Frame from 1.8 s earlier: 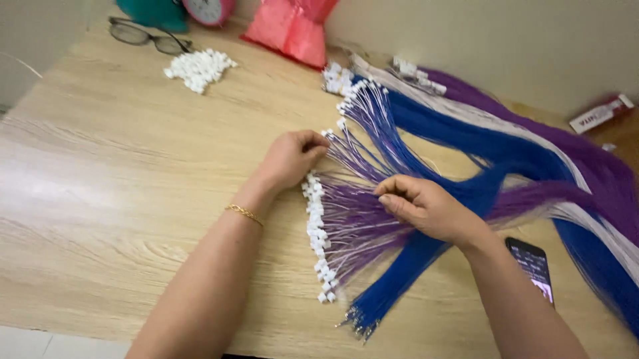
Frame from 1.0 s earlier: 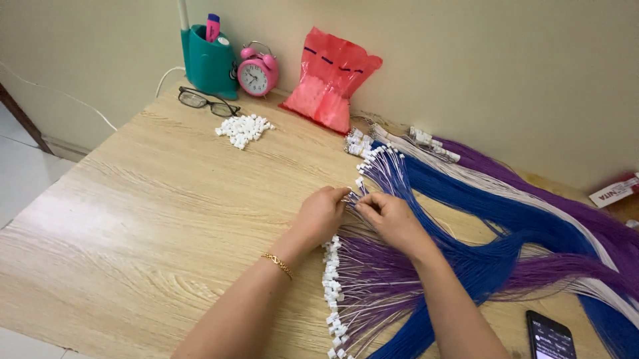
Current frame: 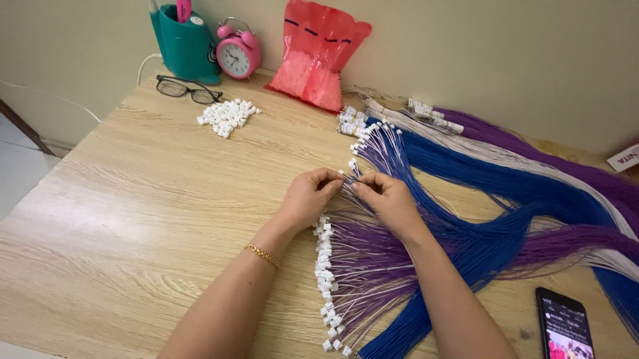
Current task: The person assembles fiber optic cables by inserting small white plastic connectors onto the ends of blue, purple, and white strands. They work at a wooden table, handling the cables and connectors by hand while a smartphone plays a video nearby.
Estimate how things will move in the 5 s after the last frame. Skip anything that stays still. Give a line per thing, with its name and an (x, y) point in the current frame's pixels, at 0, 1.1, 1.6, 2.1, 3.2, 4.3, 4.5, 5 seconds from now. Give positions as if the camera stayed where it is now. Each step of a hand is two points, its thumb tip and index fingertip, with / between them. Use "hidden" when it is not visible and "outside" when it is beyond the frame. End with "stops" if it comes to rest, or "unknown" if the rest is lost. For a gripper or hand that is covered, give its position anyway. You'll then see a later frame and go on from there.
left hand: (341, 184)/(345, 181) (336, 187)/(342, 180) (338, 187)/(341, 178) (339, 187)/(342, 177) (336, 208)/(328, 205) (335, 205)/(339, 201) (338, 212)/(336, 207) (337, 207)/(332, 206)

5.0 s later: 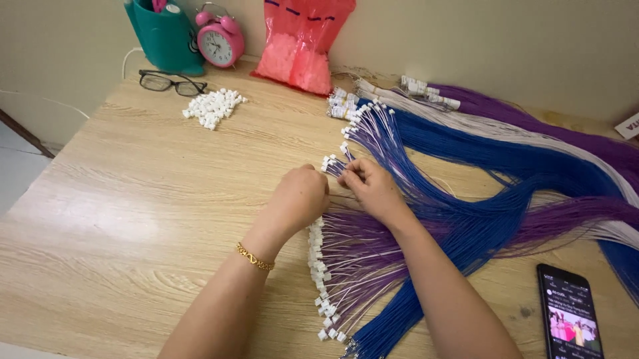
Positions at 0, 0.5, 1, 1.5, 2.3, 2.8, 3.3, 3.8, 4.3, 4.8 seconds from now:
left hand: (329, 193)/(325, 193) (333, 173)/(332, 169) (330, 169)/(331, 168) (331, 169)/(332, 171) (326, 165)/(333, 165) (324, 168)/(329, 159) (327, 172)/(330, 157) stops

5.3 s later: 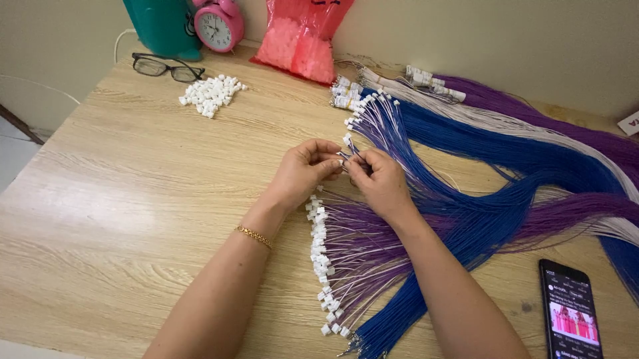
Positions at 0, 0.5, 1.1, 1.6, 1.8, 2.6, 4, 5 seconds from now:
left hand: (340, 163)/(338, 147) (326, 160)/(326, 147) (326, 181)/(327, 176) (335, 169)/(334, 161) (336, 169)/(335, 161) (337, 168)/(339, 159) (337, 164)/(339, 167) (332, 166)/(337, 159)
right hand: (350, 164)/(350, 164) (338, 172)/(337, 168) (340, 176)/(340, 172) (346, 168)/(347, 166) (349, 167)/(347, 169) (350, 165)/(348, 171) (346, 171)/(346, 169) (351, 173)/(349, 172)

